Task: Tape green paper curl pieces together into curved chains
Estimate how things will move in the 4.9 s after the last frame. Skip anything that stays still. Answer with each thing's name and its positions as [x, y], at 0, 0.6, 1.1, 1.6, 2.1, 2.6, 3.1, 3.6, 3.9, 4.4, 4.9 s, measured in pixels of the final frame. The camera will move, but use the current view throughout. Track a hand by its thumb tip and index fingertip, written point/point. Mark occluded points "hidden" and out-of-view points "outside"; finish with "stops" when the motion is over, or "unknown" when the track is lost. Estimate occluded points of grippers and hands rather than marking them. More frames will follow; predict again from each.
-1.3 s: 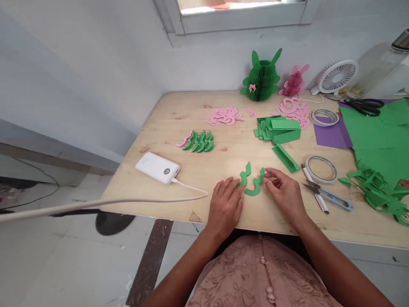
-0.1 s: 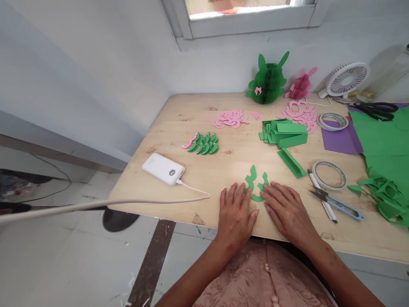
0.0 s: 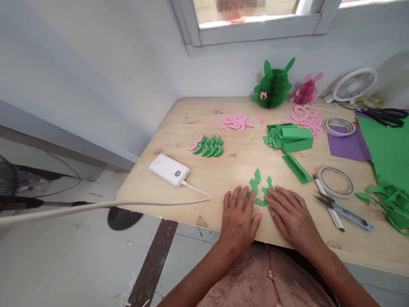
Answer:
left hand: [258, 214]/[256, 195] [212, 166]/[210, 155] [206, 160]/[204, 149] [199, 158]/[201, 147] [198, 157]/[196, 146] [201, 159]/[207, 151] [201, 158]/[200, 147] [202, 158]/[202, 146] [203, 159]/[203, 146] [203, 158]/[204, 148] [201, 159]/[200, 148]
right hand: [272, 211]/[264, 199] [275, 214]/[267, 200] [275, 216]/[269, 199] [275, 215]/[269, 198] [276, 215]/[269, 198] [276, 215]/[269, 199] [275, 215]/[269, 198] [277, 215]/[270, 198] [246, 193]/[237, 181] [213, 161]/[210, 160] [216, 161]/[214, 161]

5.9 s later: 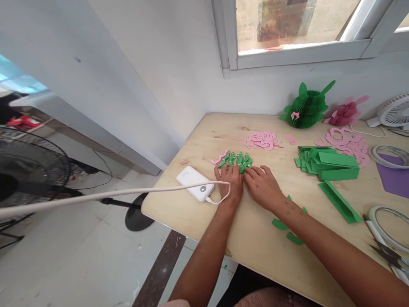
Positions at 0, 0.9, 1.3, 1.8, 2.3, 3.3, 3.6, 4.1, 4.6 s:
bunch of green paper curls: [238, 161] [242, 163] [242, 164] [243, 163] [245, 164] [253, 168] [253, 169] [252, 168] [254, 171]
left hand: [239, 174]/[240, 169] [230, 170]/[234, 165] [230, 171]/[232, 164] [232, 173]/[235, 167] [231, 173]/[234, 167] [244, 177]/[246, 175] [240, 177]/[243, 174] [257, 183]/[257, 173] [258, 184]/[252, 168]
right hand: [249, 181]/[245, 180] [249, 183]/[244, 181] [250, 183]/[245, 181] [244, 183]/[242, 181] [251, 183]/[246, 181] [263, 190]/[256, 188] [263, 192]/[255, 190] [268, 189]/[261, 185] [278, 195]/[269, 187]

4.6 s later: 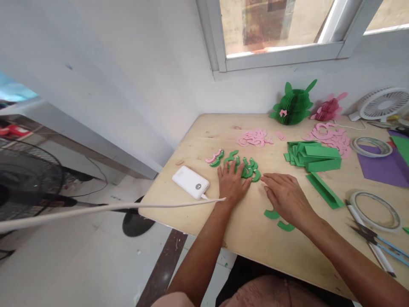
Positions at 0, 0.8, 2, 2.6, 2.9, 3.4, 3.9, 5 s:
bunch of green paper curls: [247, 167] [244, 166] [246, 169] [245, 168] [246, 169] [246, 168] [230, 161] [228, 159]
left hand: [250, 179]/[244, 164] [229, 168]/[226, 165] [241, 174]/[236, 162] [226, 167]/[227, 168] [231, 175]/[231, 173] [261, 181]/[263, 168] [235, 173]/[242, 163] [235, 159]/[224, 152]
right hand: [267, 187]/[259, 180] [275, 221]/[265, 210] [297, 250]/[285, 231] [298, 254]/[286, 236] [298, 254]/[285, 236] [300, 256]/[288, 238] [298, 258]/[286, 239] [299, 260]/[287, 242]

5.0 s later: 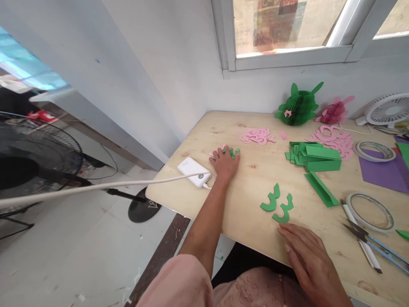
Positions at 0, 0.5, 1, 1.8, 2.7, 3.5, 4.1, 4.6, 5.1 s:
green paper curl piece: [272, 199] [272, 199] [272, 199] [272, 199] [276, 194] [277, 187] stops
green paper curl piece: [284, 209] [284, 209] [284, 209] [284, 209] [286, 202] [290, 191] stops
left hand: [237, 154]/[227, 147] [239, 161]/[231, 153] [243, 168]/[233, 154] [251, 173]/[246, 157] [288, 238]/[285, 212] [290, 223]/[288, 201] [286, 220]/[281, 200] [284, 220]/[282, 201] [277, 216]/[278, 201]
right hand: [287, 248]/[278, 231] [289, 248]/[278, 232] [297, 248]/[287, 231] [304, 243]/[293, 227] [292, 216]/[288, 201] [294, 204]/[292, 192] [292, 207]/[287, 196] [292, 207]/[287, 196] [294, 228]/[286, 214]

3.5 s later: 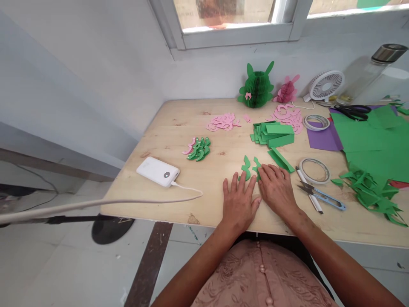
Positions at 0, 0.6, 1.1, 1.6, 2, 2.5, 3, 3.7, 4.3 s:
left hand: [259, 197]/[255, 178] [255, 196]/[250, 179] [254, 196]/[251, 180] [247, 195]/[247, 181] [247, 194]/[246, 179] [243, 192]/[243, 178] [235, 190]/[236, 177] [235, 190]/[237, 179] [232, 179]/[235, 170]
right hand: [261, 179]/[259, 169] [259, 183]/[255, 174] [260, 182]/[255, 174] [262, 200]/[255, 190] [260, 201]/[254, 191] [261, 202]/[254, 193] [263, 202]/[256, 195] [263, 203]/[256, 196] [291, 183]/[286, 174]

